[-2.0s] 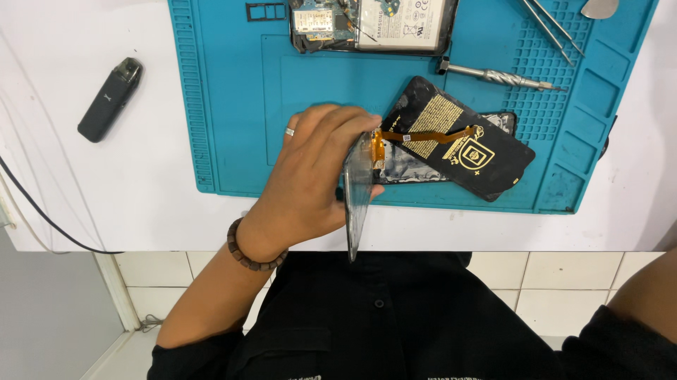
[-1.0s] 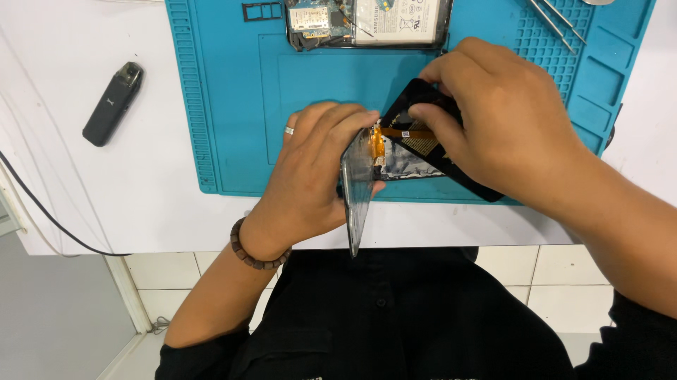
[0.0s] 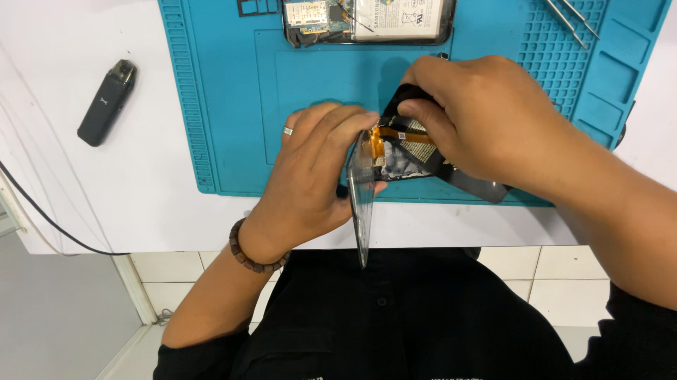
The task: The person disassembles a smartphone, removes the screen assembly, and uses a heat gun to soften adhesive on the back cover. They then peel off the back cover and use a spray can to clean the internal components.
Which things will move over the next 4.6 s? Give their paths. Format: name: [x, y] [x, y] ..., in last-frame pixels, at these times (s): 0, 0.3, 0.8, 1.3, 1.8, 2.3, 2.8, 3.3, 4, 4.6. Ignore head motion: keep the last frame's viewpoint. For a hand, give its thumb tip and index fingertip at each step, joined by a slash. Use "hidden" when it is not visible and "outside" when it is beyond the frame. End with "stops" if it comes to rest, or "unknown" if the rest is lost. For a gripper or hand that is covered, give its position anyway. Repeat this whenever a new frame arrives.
black plastic card with gold print: [434, 146] [430, 145] [434, 146] [428, 132] [417, 124] [412, 117] [406, 113] stops
right hand: [408, 112]/[412, 101] [410, 107]/[415, 98] [405, 108]/[411, 103] [402, 101]/[408, 102] [392, 89]/[411, 106] [385, 83]/[406, 106] [368, 105]/[397, 109] [371, 101]/[400, 100] [375, 101]/[395, 107] [381, 100]/[401, 103]

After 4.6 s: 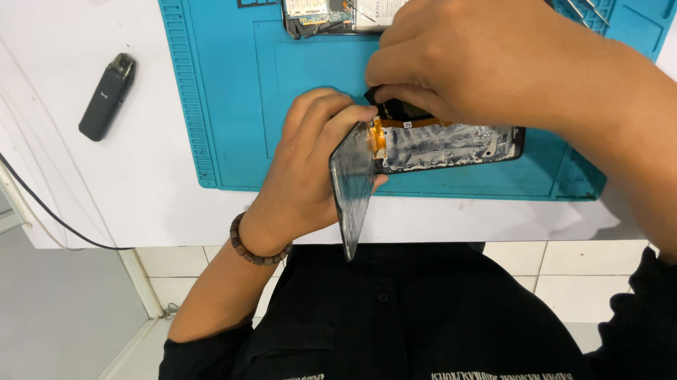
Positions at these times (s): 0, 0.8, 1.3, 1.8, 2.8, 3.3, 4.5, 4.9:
black plastic card with gold print: [408, 110] [393, 98] [420, 101] [419, 108] [419, 116] [423, 113] [425, 112] [418, 115]
right hand: [382, 94]/[403, 96] [398, 101]/[425, 97] [404, 119]/[430, 99] [405, 120]/[416, 103] [400, 121]/[410, 111] [400, 122]/[408, 105] [401, 120]/[403, 106] [398, 123]/[407, 110]

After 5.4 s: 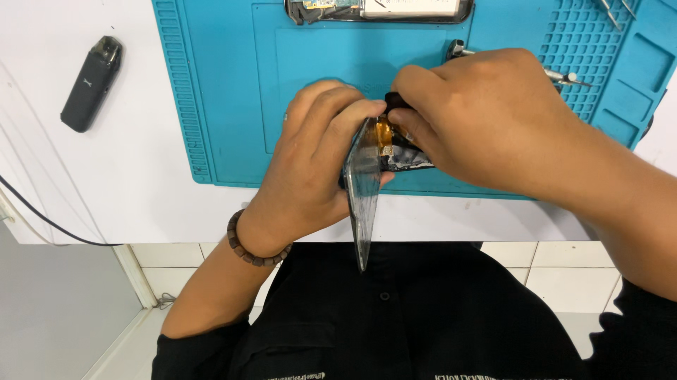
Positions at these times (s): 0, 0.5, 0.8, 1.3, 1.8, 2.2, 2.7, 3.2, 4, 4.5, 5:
phone screen panel with orange flex cable: [363, 189] [361, 189] [361, 189] [360, 189] [357, 189] [351, 186] [344, 185] [323, 178] [320, 173] [314, 169] [302, 167]
black plastic card with gold print: [400, 106] [402, 117] [405, 123] [406, 134] [406, 141] [400, 131] [410, 143] [409, 138] [425, 118] [413, 107] [411, 111]
left hand: [397, 182]/[381, 112] [397, 181]/[382, 113] [396, 181]/[383, 113] [397, 180]/[381, 113] [399, 180]/[382, 113] [398, 177]/[379, 115] [396, 180]/[382, 117] [396, 186]/[373, 113] [387, 185]/[366, 110] [386, 180]/[358, 111] [381, 174]/[352, 109]
right hand: [399, 112]/[430, 112] [410, 118]/[429, 115] [409, 118]/[434, 124] [405, 123]/[436, 123] [406, 123]/[440, 128] [422, 122]/[444, 136] [408, 112]/[435, 116] [409, 117]/[441, 121] [413, 80]/[436, 78] [394, 76]/[405, 74] [392, 71]/[399, 65]

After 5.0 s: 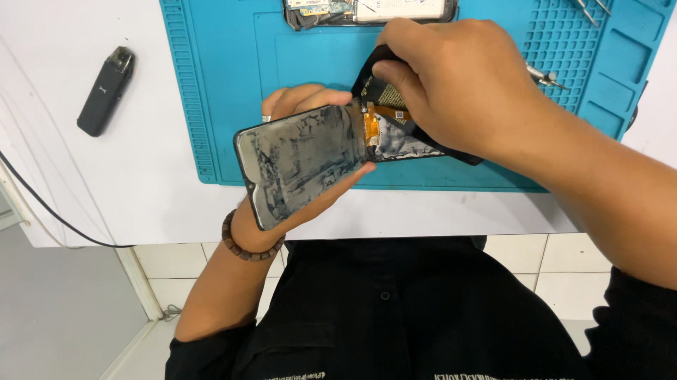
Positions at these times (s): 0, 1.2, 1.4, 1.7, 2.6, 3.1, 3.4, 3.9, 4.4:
phone screen panel with orange flex cable: [301, 161] [301, 165] [303, 166] [302, 165] [306, 170] [237, 169] [193, 135] [249, 92] [324, 80]
black plastic card with gold print: [404, 108] [404, 130] [417, 145] [416, 148] [417, 164] [436, 146] [593, 54] [570, 35] [590, 38]
left hand: [377, 168]/[347, 106] [376, 168]/[348, 105] [377, 168]/[347, 105] [377, 170]/[348, 105] [378, 173]/[347, 107] [345, 180]/[290, 103] [307, 178]/[263, 98] [319, 160]/[294, 99] [351, 160]/[327, 74]
right hand: [384, 71]/[391, 65] [397, 99]/[402, 93] [396, 112]/[403, 96] [398, 112]/[400, 100] [399, 131]/[409, 125] [412, 120]/[427, 121] outside outside [394, 167]/[387, 121]

